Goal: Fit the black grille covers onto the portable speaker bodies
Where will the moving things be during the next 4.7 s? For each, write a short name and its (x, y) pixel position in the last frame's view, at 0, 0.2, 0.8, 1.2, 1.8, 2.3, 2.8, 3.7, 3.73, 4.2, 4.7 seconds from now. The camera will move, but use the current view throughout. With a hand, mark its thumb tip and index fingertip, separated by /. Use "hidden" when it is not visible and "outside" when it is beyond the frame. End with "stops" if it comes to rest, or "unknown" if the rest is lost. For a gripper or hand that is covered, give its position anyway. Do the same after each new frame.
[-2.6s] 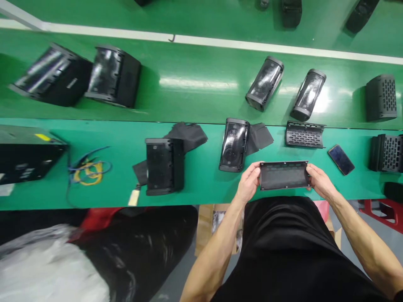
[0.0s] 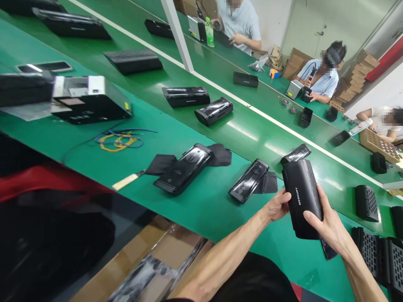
black portable speaker body: (303, 198) (305, 198) (319, 202) (320, 208) (315, 206) (314, 218) (302, 241) (302, 248) (301, 247) (304, 244) (298, 241)
black perforated grille cover: (286, 195) (289, 195) (312, 214) (313, 220) (311, 220) (308, 236) (304, 255) (304, 259) (303, 259) (306, 254) (297, 249)
left hand: (290, 196)/(302, 189) (293, 196)/(303, 189) (295, 197)/(296, 165) (293, 207)/(305, 170) (291, 200)/(293, 173) (282, 217)/(284, 194) (270, 251)/(271, 215) (264, 253)/(264, 226) (263, 251)/(263, 226) (265, 253)/(261, 224) (272, 229)/(268, 226)
right hand: (305, 210)/(316, 185) (308, 209)/(317, 185) (319, 227)/(340, 208) (322, 237)/(341, 212) (322, 230)/(333, 210) (299, 244)/(316, 207) (304, 280)/(311, 241) (301, 280)/(301, 258) (301, 279)/(301, 258) (301, 279)/(302, 257) (299, 266)/(296, 256)

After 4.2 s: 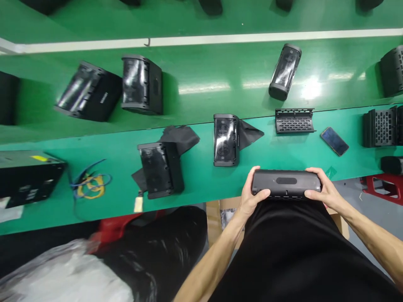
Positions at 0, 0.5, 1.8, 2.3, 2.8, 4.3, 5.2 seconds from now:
black portable speaker body: (286, 183) (286, 175) (352, 73) stops
black perforated grille cover: (286, 198) (286, 184) (359, 72) stops
black perforated grille cover: (294, 121) (294, 121) (288, 125) (260, 168) (260, 172) (264, 167) (270, 166)
black mesh cloth sheet: (250, 133) (250, 133) (250, 133) (250, 130) (253, 129) (274, 171) (276, 168)
left hand: (267, 190)/(259, 168) (269, 167)/(269, 163) (277, 139)/(272, 147) (256, 168)/(254, 180) (252, 165)/(252, 170) (263, 166)/(261, 174) (261, 164)/(255, 163)
right hand: (305, 192)/(306, 172) (305, 180)/(303, 169) unknown

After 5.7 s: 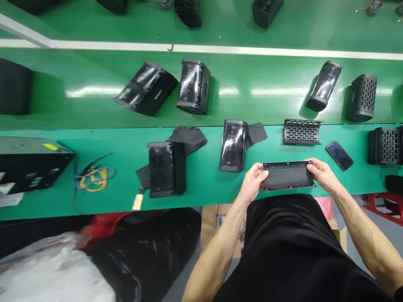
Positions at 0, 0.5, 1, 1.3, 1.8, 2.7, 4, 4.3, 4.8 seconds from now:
black portable speaker body: (324, 86) (324, 86) (324, 86) (324, 86) (324, 86) (324, 86) (324, 86) (324, 86) (316, 72)
black perforated grille cover: (288, 175) (290, 175) (290, 175) (290, 176) (288, 173) (288, 170) (287, 158) (275, 147) (254, 148)
black mesh cloth sheet: (288, 177) (290, 176) (290, 176) (290, 176) (288, 174) (288, 170) (287, 157) (275, 146) (253, 146)
left hand: (271, 171)/(263, 170) (273, 170)/(267, 169) (272, 172)/(268, 170) (271, 171)/(268, 170) (268, 170)/(265, 166) (269, 167)/(267, 162) (259, 161)/(266, 149) (270, 160)/(274, 144) (231, 151)/(254, 138)
right hand: (305, 166)/(304, 166) (307, 168)/(306, 166) (307, 168)/(307, 168) (307, 168)/(307, 167) (307, 170)/(307, 166) (307, 175)/(307, 169) (309, 157)/(309, 164) (299, 151)/(297, 159) unknown

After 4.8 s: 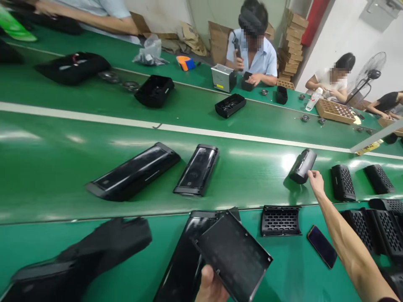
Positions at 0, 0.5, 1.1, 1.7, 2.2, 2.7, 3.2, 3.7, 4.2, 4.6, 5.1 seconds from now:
black portable speaker body: (303, 167) (294, 160) (281, 278) (268, 301) (269, 260) (281, 287) (285, 284) outside outside (295, 286) (317, 178)
black perforated grille cover: (233, 254) (238, 243) (254, 283) (254, 299) (267, 298) (280, 298) outside outside outside (294, 298) (322, 176)
black mesh cloth sheet: (233, 254) (239, 242) hidden hidden hidden hidden hidden hidden hidden hidden hidden
left hand: (200, 268)/(234, 235) (209, 247)/(253, 220) (237, 286)/(273, 244) (239, 297)/(277, 243) (251, 263)/(257, 222) (247, 295)/(243, 223) outside/(247, 242) outside/(241, 285) outside/(241, 293) (243, 272)/(248, 260) (214, 268)/(198, 254)

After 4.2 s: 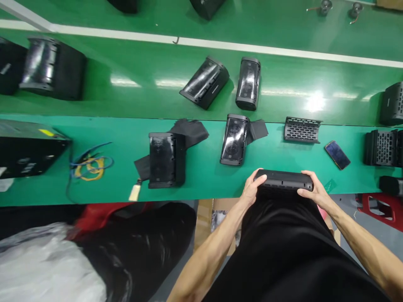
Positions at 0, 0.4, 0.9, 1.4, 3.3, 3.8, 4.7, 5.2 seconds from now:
black portable speaker body: (285, 181) (301, 168) (340, 101) (364, 102) stops
black perforated grille cover: (284, 191) (299, 174) (345, 98) (360, 96) stops
black perforated grille cover: (302, 130) (302, 130) (302, 130) (302, 130) (298, 128) (298, 149) (297, 161) (296, 161)
black mesh cloth sheet: (258, 130) (258, 130) (258, 130) (255, 132) (296, 135) (293, 154) (293, 164) (293, 165)
left hand: (266, 176)/(264, 171) (264, 155)/(268, 155) (244, 155)/(232, 145) (239, 155)/(227, 142) (280, 131)/(278, 133) (276, 146)/(267, 153) (274, 162)/(267, 164) (275, 166)/(269, 165)
right hand: (299, 190)/(302, 173) (320, 174)/(318, 162) (351, 105)/(348, 112) (259, 134)/(262, 130) unknown

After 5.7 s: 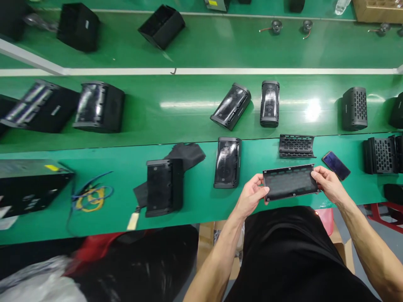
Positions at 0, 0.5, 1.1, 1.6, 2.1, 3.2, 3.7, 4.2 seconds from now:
black portable speaker body: (270, 103) (270, 103) (270, 103) (291, 123) (324, 157) (270, 163) (282, 171) (301, 159)
black perforated grille cover: (290, 182) (290, 181) (273, 184) (242, 176) (253, 170) (257, 171) (282, 185) (299, 178)
black mesh cloth sheet: (290, 183) (290, 182) (273, 184) (242, 176) (253, 170) hidden hidden hidden
left hand: (272, 187)/(267, 183) (270, 188)/(268, 182) (264, 164)/(285, 180) (227, 167)/(254, 167) (233, 167)/(263, 154) (265, 171)/(267, 146) (252, 178)/(250, 131) (263, 176)/(278, 157)
right hand: (311, 171)/(314, 177) (310, 172)/(312, 175) (280, 148)/(287, 151) unknown

